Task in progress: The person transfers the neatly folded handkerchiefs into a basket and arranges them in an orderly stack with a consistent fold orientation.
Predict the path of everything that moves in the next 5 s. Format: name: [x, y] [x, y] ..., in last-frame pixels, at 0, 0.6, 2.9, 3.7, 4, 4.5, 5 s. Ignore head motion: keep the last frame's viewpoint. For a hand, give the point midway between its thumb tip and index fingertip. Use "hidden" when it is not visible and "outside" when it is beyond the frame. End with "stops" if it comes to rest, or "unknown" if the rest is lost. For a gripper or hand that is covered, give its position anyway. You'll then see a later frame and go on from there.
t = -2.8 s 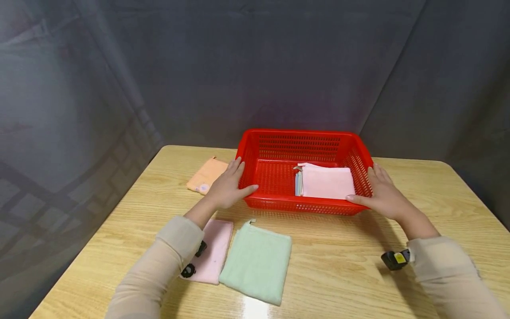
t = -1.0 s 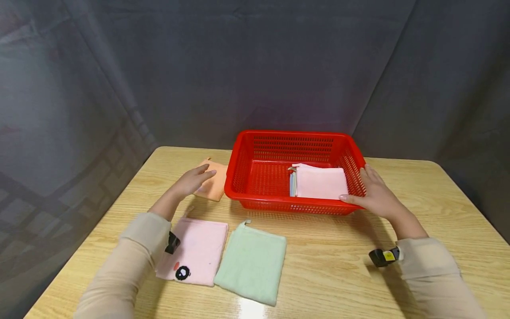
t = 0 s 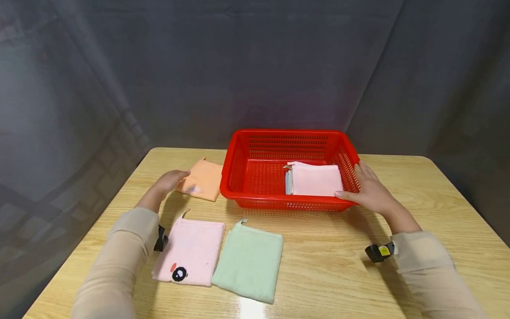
orange handkerchief: [202, 180] [202, 180] hidden [205, 176] [205, 171] [205, 162] [202, 150]

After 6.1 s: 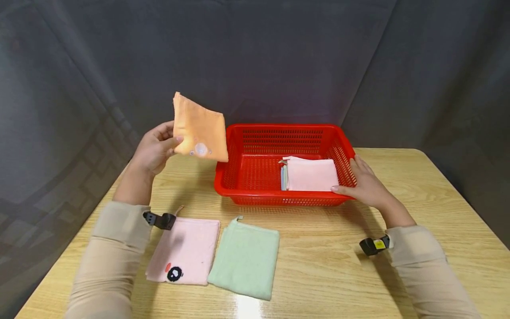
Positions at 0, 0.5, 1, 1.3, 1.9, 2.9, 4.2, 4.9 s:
orange handkerchief: [199, 130] [217, 141] [232, 148] [239, 152] [252, 160] [263, 165] [264, 172] [263, 174]
left hand: [185, 129] [203, 136] [218, 143] [226, 148] [242, 154] [258, 157] [251, 170] [249, 180]

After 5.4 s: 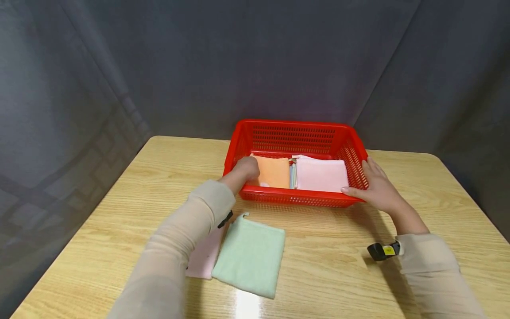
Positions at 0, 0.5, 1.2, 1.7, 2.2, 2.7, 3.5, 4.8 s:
left hand: [256, 173] [258, 171] [265, 162] [257, 161] [247, 165] [235, 169] [218, 179] [206, 212]

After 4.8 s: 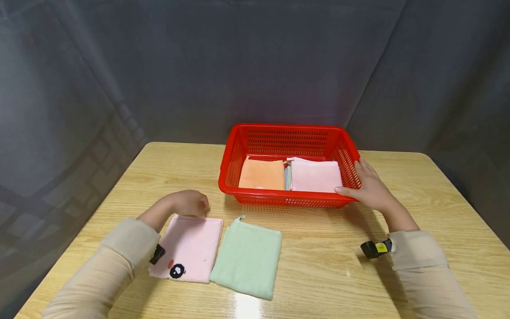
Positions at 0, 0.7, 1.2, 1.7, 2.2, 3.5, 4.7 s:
pink handkerchief with cartoon eye: [188, 248] [188, 248] [188, 248] [188, 248] [188, 249] [181, 243] [191, 219]
left hand: [203, 216] [202, 221] [203, 223] [203, 223] [203, 224] [190, 216] [192, 196]

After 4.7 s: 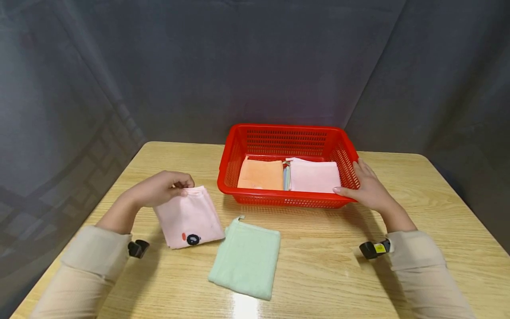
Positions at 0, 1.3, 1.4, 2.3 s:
pink handkerchief with cartoon eye: [189, 218] [205, 198] [207, 196] [222, 180]
left hand: [190, 195] [203, 176] [204, 173] [219, 154]

